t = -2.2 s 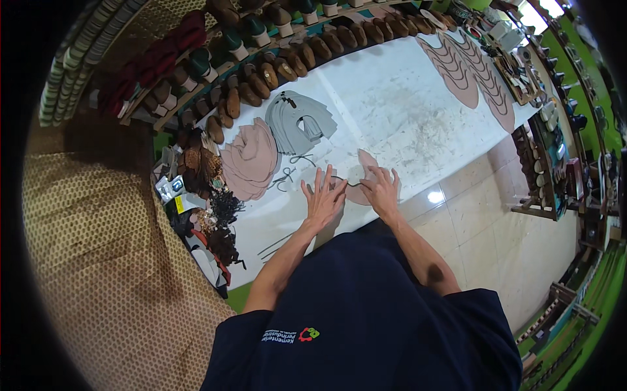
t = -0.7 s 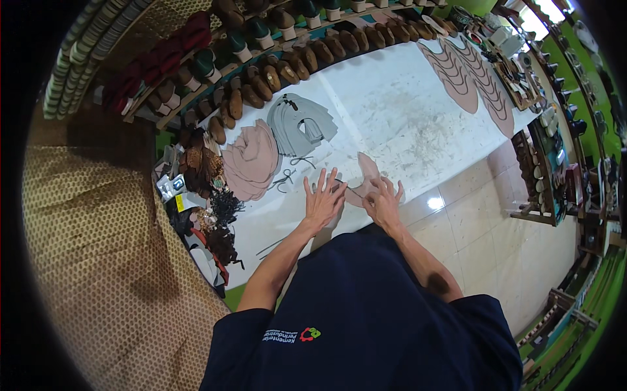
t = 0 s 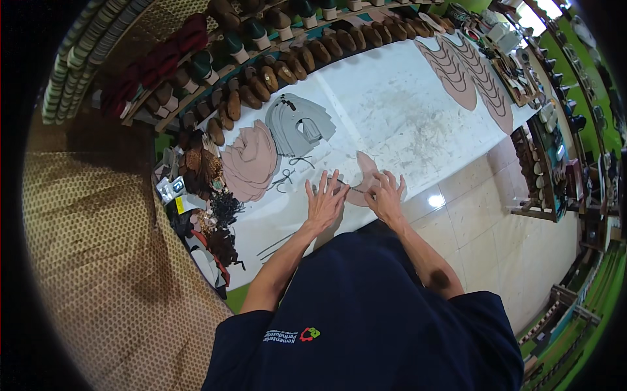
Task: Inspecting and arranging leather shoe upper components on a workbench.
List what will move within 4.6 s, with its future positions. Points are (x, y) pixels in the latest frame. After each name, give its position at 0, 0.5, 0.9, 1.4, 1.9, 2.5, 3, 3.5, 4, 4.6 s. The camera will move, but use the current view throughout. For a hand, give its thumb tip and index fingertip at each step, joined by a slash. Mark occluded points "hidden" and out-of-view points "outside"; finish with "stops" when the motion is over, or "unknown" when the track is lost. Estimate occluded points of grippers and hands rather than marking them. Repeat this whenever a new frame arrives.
pink leather shoe upper: (357, 195) (358, 196) (359, 195) (363, 196) (362, 196) (363, 196) (366, 196) stops
left hand: (342, 198)/(349, 185) (342, 199)/(350, 186) (346, 200)/(352, 186) (354, 205)/(353, 186) (351, 206)/(349, 186) (355, 205)/(354, 186) (360, 205)/(357, 186) (364, 204)/(357, 184) stops

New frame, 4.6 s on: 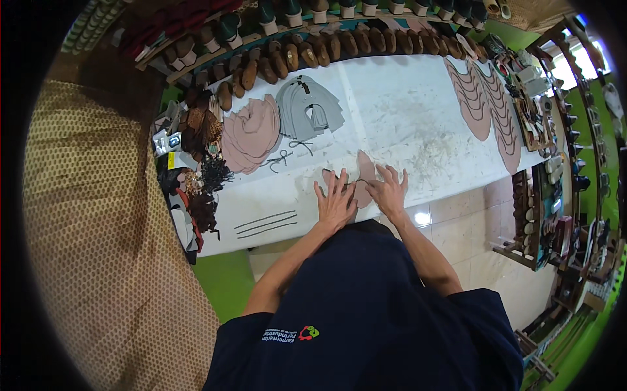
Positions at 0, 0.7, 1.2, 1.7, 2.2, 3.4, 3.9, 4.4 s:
left hand: (355, 200)/(353, 182) (356, 200)/(354, 182) (354, 199)/(353, 183) (354, 199)/(352, 182) (354, 200)/(353, 182) (360, 199)/(357, 178) (362, 191)/(356, 176) (363, 190)/(360, 174)
right hand: (367, 187)/(370, 184) (369, 165)/(375, 161) (368, 159)/(373, 159) (370, 176)/(372, 171) (371, 169)/(373, 166) (366, 163)/(368, 160) (361, 163)/(365, 160) (361, 163)/(363, 159)

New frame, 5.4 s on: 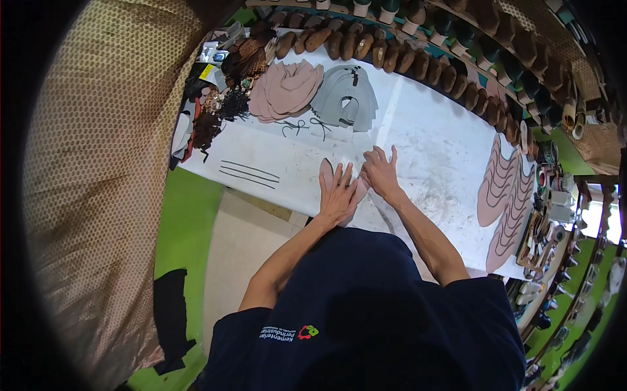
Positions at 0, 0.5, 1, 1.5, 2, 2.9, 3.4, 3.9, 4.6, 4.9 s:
pink leather shoe upper: (356, 195) (356, 195) (355, 197) (355, 196) (355, 194) (355, 194) (355, 195) (345, 198) (338, 197) (334, 196)
thin dark trim strip: (358, 177) (360, 175) (360, 175) (360, 173) (360, 171) (361, 170) (360, 170) (345, 186) (341, 184) (335, 182)
left hand: (355, 195)/(357, 180) (357, 193)/(359, 177) (355, 191)/(358, 177) (356, 191)/(361, 176) (357, 189)/(362, 174) (358, 191)/(361, 174) (359, 191)/(361, 172) (335, 192)/(332, 176) (327, 190)/(326, 174) (324, 181)/(325, 162)
right hand: (363, 173)/(365, 170) (366, 176)/(370, 173) (368, 181)/(375, 177) (372, 176)/(375, 173) (370, 167)/(371, 164) (371, 166)/(371, 164) (371, 162)/(374, 157) (369, 177)/(367, 168) (353, 197)/(350, 184) (341, 197)/(339, 184)

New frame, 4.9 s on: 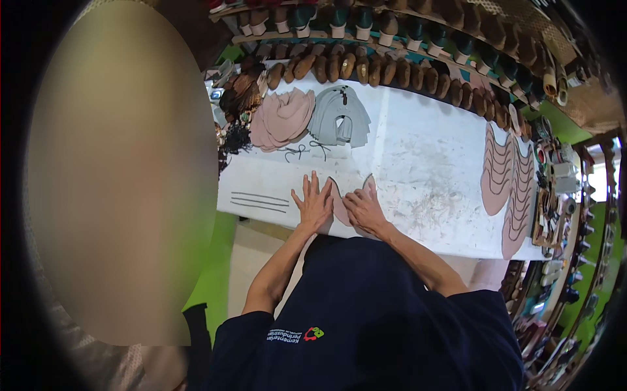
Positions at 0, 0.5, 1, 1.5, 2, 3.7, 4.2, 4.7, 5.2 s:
pink leather shoe upper: (343, 212) (338, 205) (346, 210) (351, 213) (412, 234) (486, 211) stops
thin dark trim strip: (342, 198) (340, 192) (347, 199) (353, 202) (416, 224) (488, 203) stops
left hand: (332, 199)/(330, 181) (331, 198)/(333, 177) (331, 207)/(325, 185) (337, 191)/(334, 190) (395, 208)/(393, 205) (465, 189)/(462, 189) (458, 197)/(457, 180) unknown
right hand: (350, 211)/(346, 199) (344, 208)/(342, 196) (367, 207)/(379, 202) (375, 207)/(379, 209) (428, 233)/(430, 233) (492, 211)/(494, 211) (487, 218)/(492, 214) (457, 233)/(460, 229) (417, 225)/(418, 222)

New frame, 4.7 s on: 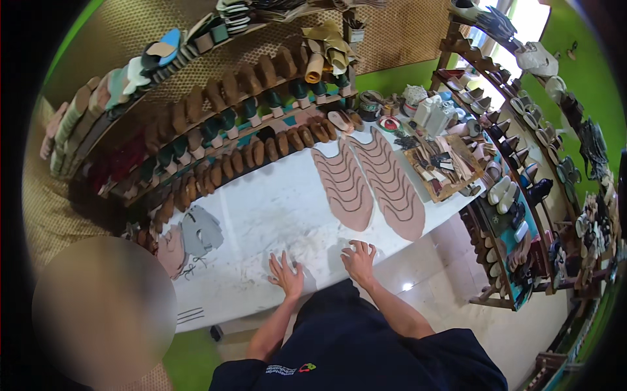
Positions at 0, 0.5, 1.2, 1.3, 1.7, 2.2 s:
right hand: (342, 257)/(343, 252) (298, 275)/(298, 272) (204, 288)/(204, 286) (199, 283)/(199, 281) (190, 268)/(186, 264) (183, 259)/(182, 257)

